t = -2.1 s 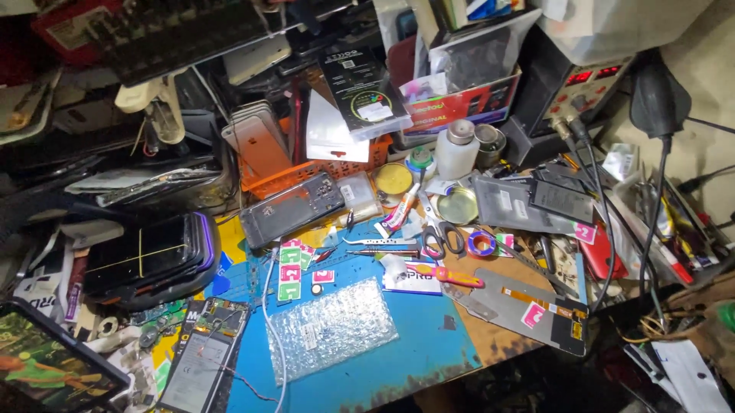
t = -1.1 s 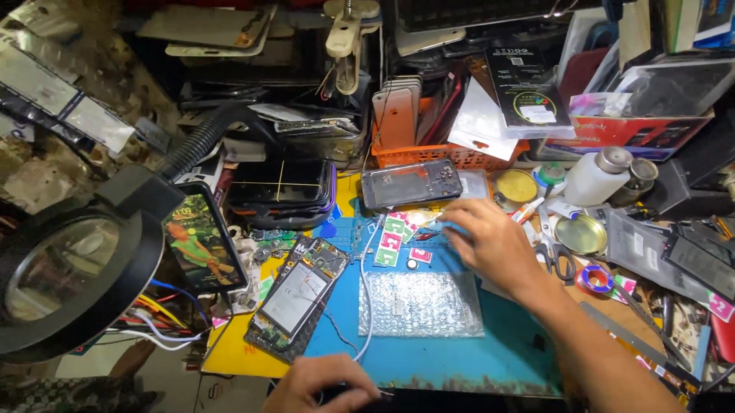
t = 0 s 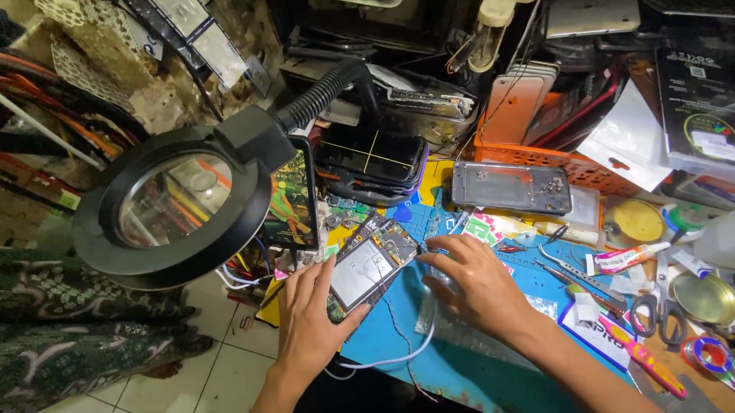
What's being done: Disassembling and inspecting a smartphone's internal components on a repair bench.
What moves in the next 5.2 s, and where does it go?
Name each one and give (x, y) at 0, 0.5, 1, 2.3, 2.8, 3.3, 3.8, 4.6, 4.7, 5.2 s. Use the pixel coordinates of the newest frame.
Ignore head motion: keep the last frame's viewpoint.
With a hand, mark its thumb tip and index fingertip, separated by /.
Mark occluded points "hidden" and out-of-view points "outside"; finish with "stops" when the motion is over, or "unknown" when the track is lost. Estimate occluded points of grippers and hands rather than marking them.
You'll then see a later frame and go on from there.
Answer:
opened smartphone with exposed battery: (367, 266) (372, 263) (368, 265) (391, 259) (454, 250) (472, 245) (406, 260) (385, 260) (383, 262) (397, 259)
left hand: (365, 306)/(331, 255) (368, 304)/(341, 250) (373, 306)/(338, 255) (393, 302)/(348, 241) (422, 254)/(424, 234) (419, 251)/(419, 254) (360, 253)/(369, 256) (378, 288)/(329, 235) (376, 287)/(327, 237) (382, 287)/(341, 237)
right hand: (426, 283)/(419, 261) (415, 270)/(414, 243) (408, 281)/(405, 252) (420, 271)/(424, 255) (451, 251)/(453, 261) (500, 220)/(504, 200) (480, 232)/(473, 225) (576, 275)/(582, 268) (595, 241)/(599, 224) (475, 287)/(471, 273)

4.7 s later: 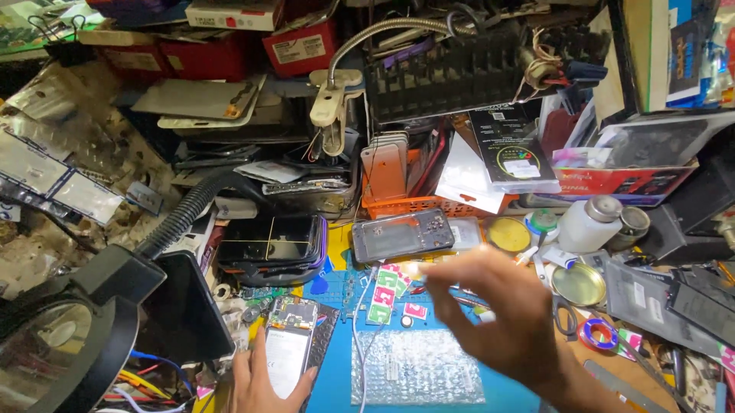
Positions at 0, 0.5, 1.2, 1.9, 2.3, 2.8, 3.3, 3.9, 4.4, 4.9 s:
opened smartphone with exposed battery: (288, 350) (267, 355) (210, 375) (210, 375) (210, 375) (210, 375) (210, 375) (210, 375) (210, 375) (202, 368)
black phone with yellow rubber band: (270, 240) (270, 240) (268, 243) (298, 242) (336, 327) (336, 330) (311, 379) (336, 237) (279, 242) (282, 237)
left hand: (315, 368)/(256, 330) (314, 368)/(263, 329) (308, 373)/(269, 337) (309, 376)/(265, 336) (303, 348)/(296, 327) (302, 353)/(307, 332) (291, 406)/(293, 393) (319, 386)/(263, 342) (308, 376)/(262, 338) (307, 372)/(258, 335)
right hand: (426, 285)/(422, 271) (391, 341)/(385, 329) (289, 271)/(288, 216) (318, 263)/(321, 230) (387, 307)/(376, 319) (377, 324)/(369, 316) (352, 367)/(330, 310) (359, 245)/(345, 231) (298, 242)/(277, 226) (324, 292)/(332, 261)

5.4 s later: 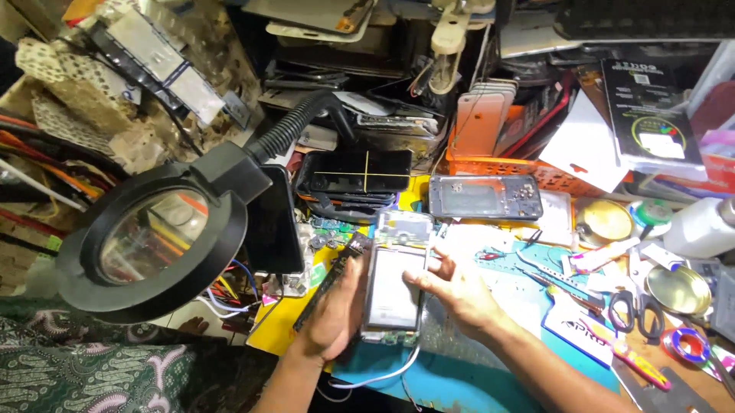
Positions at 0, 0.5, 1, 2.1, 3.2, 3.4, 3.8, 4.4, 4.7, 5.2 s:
opened smartphone with exposed battery: (396, 276) (391, 279) (393, 278) (398, 268) (379, 262) (380, 263) (384, 262) (392, 257) (393, 256) (398, 274)
left hand: (356, 265)/(393, 252) (363, 267)/(414, 264) (387, 281)/(392, 244) (398, 283)/(383, 239) (413, 285)/(379, 235) (417, 287)/(379, 234) (416, 287)/(379, 235) (418, 284)/(379, 234) (418, 283)/(379, 235) (383, 265)/(405, 254)
right hand: (407, 277)/(412, 243) (402, 286)/(412, 238) (398, 298)/(396, 257) (410, 295)/(403, 257) (424, 294)/(425, 263) (429, 294)/(430, 265) (427, 295)/(427, 265) (426, 296)/(424, 265) (427, 297)/(424, 264) (416, 286)/(407, 249)

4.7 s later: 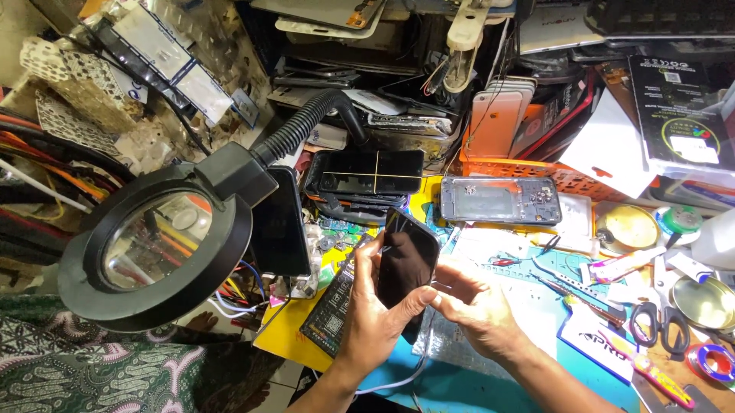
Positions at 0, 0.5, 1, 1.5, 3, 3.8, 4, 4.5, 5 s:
opened smartphone with exposed battery: (405, 268) (403, 283) (407, 287) (410, 282) (408, 276) (390, 280) (371, 272) (339, 280) (339, 292)
left hand: (430, 291)/(389, 238) (393, 270)/(416, 258) (376, 258)/(439, 272) (405, 275)/(415, 242) (420, 286)/(399, 237) (373, 262)/(408, 237) (339, 245)/(400, 240) (343, 279)/(372, 258) (343, 282)/(375, 278)
right hand: (438, 302)/(435, 267) (426, 292)/(418, 253) (437, 271)/(434, 250) (421, 292)/(417, 270) (421, 295)/(418, 272) (427, 284)/(419, 255) (432, 273)/(426, 255) outside unknown

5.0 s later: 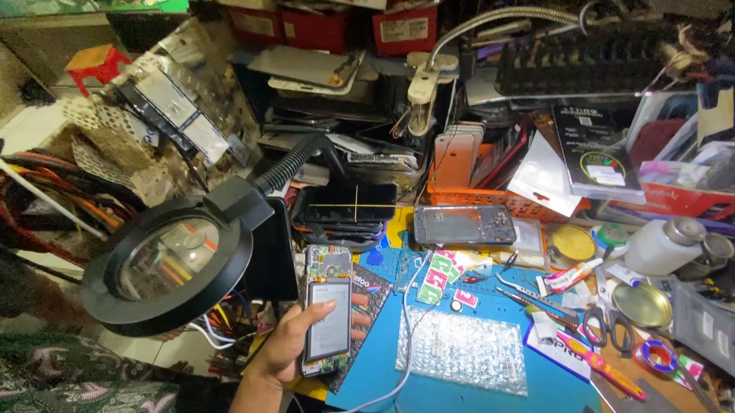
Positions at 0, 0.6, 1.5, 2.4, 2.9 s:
opened smartphone with exposed battery: (328, 310) (346, 317) (353, 303) (355, 296) (355, 296)
left hand: (332, 299)/(361, 297) (351, 310)/(347, 296) (375, 324)/(340, 276) (370, 329)/(335, 281) (365, 328)/(329, 279)

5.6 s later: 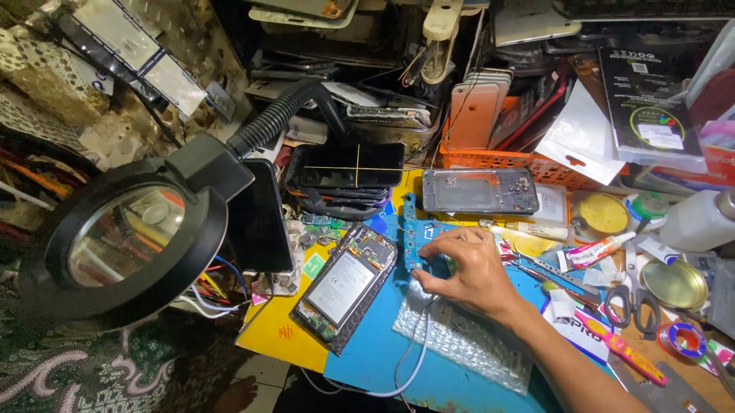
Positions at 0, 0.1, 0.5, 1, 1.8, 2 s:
blue L-shaped circuit board: (412, 235) (406, 243) (404, 254) (377, 247) (421, 265) (418, 255)
right hand: (419, 273)/(424, 258) (415, 277)/(418, 259) (408, 296)/(417, 285) (437, 253)/(443, 245) (451, 239)/(455, 218) (458, 241)/(455, 216)

